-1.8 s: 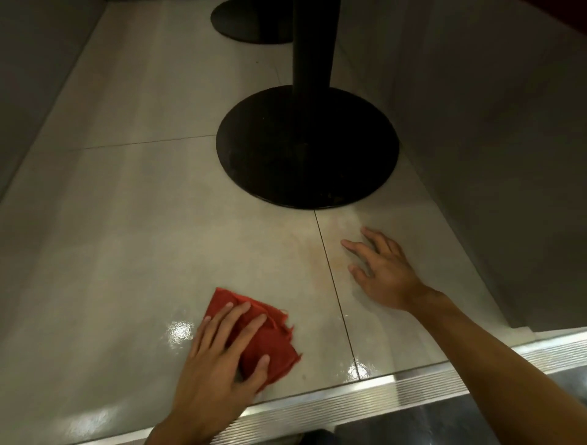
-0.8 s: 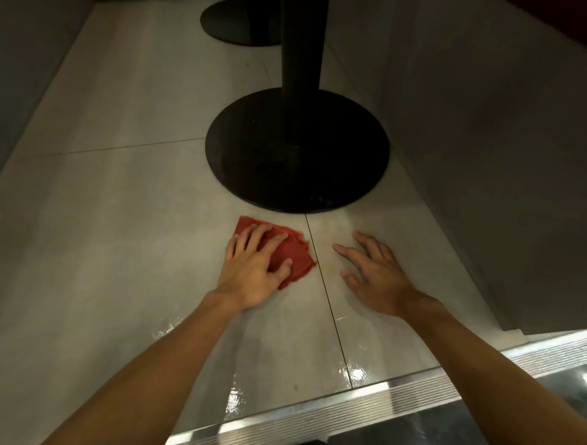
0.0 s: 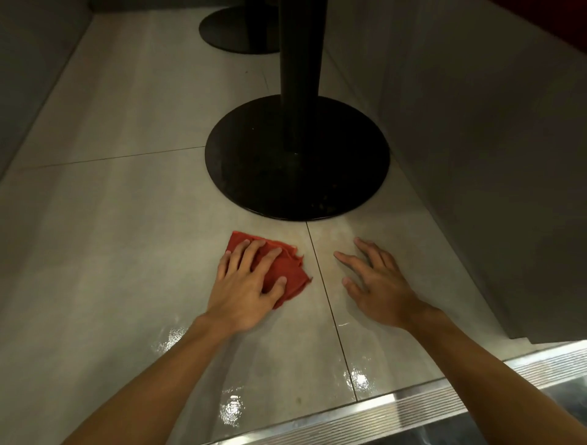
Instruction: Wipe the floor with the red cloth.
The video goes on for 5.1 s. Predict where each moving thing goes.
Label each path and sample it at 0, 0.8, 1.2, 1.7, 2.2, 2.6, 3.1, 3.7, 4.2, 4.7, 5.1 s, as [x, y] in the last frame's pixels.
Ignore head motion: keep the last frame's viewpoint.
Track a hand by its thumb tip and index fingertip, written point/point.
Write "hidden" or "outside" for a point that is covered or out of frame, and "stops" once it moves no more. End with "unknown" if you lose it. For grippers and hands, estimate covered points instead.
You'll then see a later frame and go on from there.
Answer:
red cloth: [269, 268] [283, 241] [268, 244] [309, 318] [307, 324] [312, 330] [324, 322] [443, 279] [450, 318] [380, 337] [425, 335]
left hand: [284, 277]/[278, 246] [303, 242]/[291, 218] [289, 250]/[280, 226] [324, 335]/[324, 298] [327, 344]/[318, 316] [278, 306]/[263, 282] [322, 295]/[330, 289] [288, 276]/[291, 259] [277, 283]/[281, 260] [280, 290]/[279, 259] [281, 293]/[281, 259]
right hand: [347, 279]/[338, 250] [346, 278]/[339, 249] [346, 277]/[338, 249] [346, 277]/[338, 248] [344, 286]/[337, 262] [314, 307]/[309, 284] [311, 318]/[318, 297] [453, 284]/[442, 264] [414, 319]/[434, 292] [342, 331]/[384, 299] [386, 329]/[433, 300]

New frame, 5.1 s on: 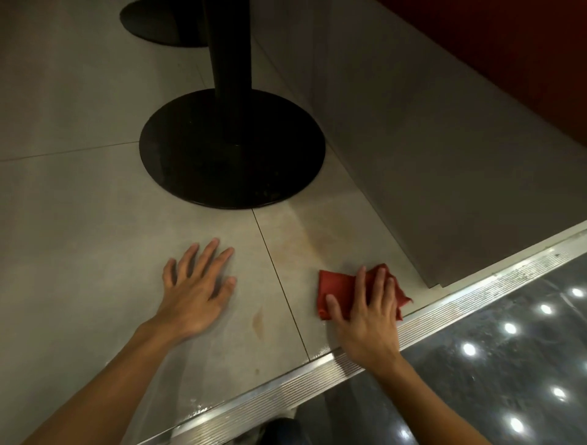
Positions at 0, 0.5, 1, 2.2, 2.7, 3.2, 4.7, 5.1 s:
red cloth: [361, 294] [278, 286] [248, 322] [206, 249] [262, 234] [226, 238] [316, 261] [347, 253]
left hand: [231, 276]/[229, 245] [203, 270]/[202, 243] [182, 277]/[192, 247] [159, 288]/[167, 243] [165, 286]/[173, 248] [167, 283]/[174, 247] [171, 284]/[176, 253] [170, 284]/[174, 252]
right hand: [330, 294]/[366, 263] [252, 299]/[275, 252] [236, 352]/[230, 294] [192, 270]/[193, 218] [240, 243]/[260, 214] [203, 249]/[222, 214] [297, 278]/[314, 237] [327, 265]/[347, 227]

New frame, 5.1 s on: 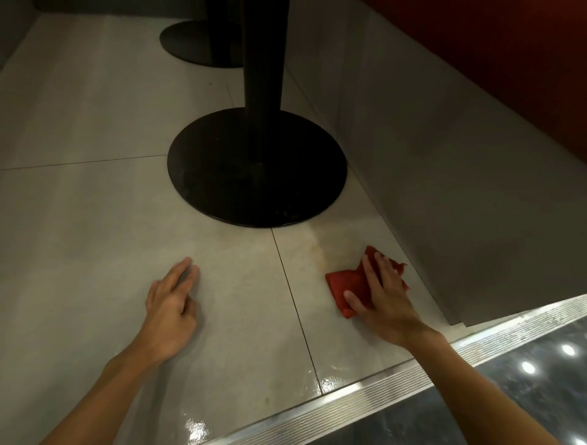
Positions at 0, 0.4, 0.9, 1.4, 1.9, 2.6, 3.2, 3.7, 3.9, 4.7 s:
red cloth: [366, 282] [316, 295] [275, 257] [274, 302] [261, 252] [254, 255] [264, 247] [237, 260] [238, 281] [318, 250]
left hand: [186, 299]/[192, 267] [186, 300]/[193, 266] [187, 300]/[193, 266] [188, 298]/[193, 265] [189, 299]/[195, 266] [187, 297]/[192, 265] [189, 299]/[192, 267] [187, 293]/[191, 263] [215, 290]/[208, 266] [330, 283]/[337, 264]
right hand: [345, 293]/[367, 254] [289, 299]/[327, 268] [250, 265]/[279, 228] [249, 321]/[273, 267] [229, 254]/[264, 223] [231, 266]/[251, 228] [235, 245]/[269, 222] [214, 271]/[226, 245] [229, 295]/[224, 265] [312, 233]/[307, 247]

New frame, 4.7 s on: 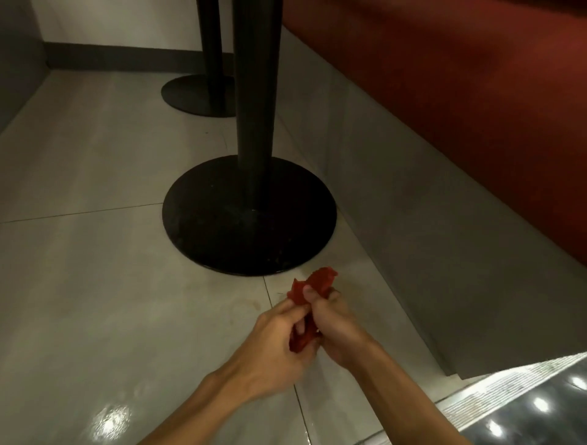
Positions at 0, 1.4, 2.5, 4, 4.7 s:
red cloth: [309, 303] [351, 243] [322, 276] [306, 282] [234, 293]
left hand: [321, 339]/[327, 319] [274, 254]/[274, 234] [275, 255]/[275, 235] [254, 249]/[267, 234] [178, 327]/[165, 296]
right hand: [303, 284]/[298, 296] [329, 238]/[339, 228] [309, 289]/[305, 266] [285, 295]/[284, 271] [202, 311]/[211, 281]

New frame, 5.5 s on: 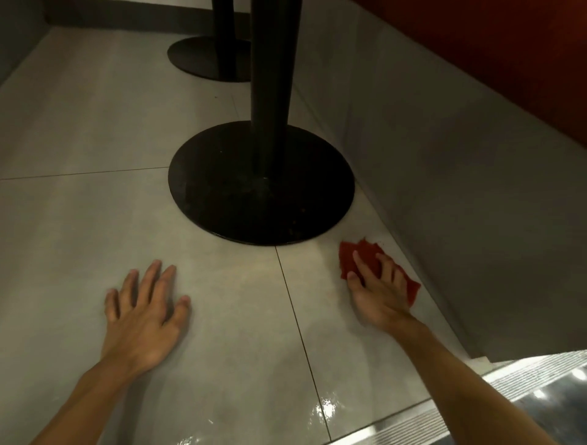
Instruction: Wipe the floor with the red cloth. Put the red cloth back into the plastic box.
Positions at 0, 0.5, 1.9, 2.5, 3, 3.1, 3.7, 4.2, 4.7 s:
red cloth: [377, 273] [348, 290] [321, 332] [230, 412] [234, 411] [220, 410] hidden hidden hidden
left hand: [183, 296]/[170, 264] [183, 297]/[171, 266] [160, 296]/[168, 269] [174, 305]/[180, 283] [236, 403]/[219, 363] [228, 408]/[215, 378] unknown
right hand: [351, 273]/[355, 250] [322, 295]/[325, 270] [310, 352]/[294, 322] outside/[195, 402] [252, 385]/[256, 373] [232, 370]/[236, 368] unknown

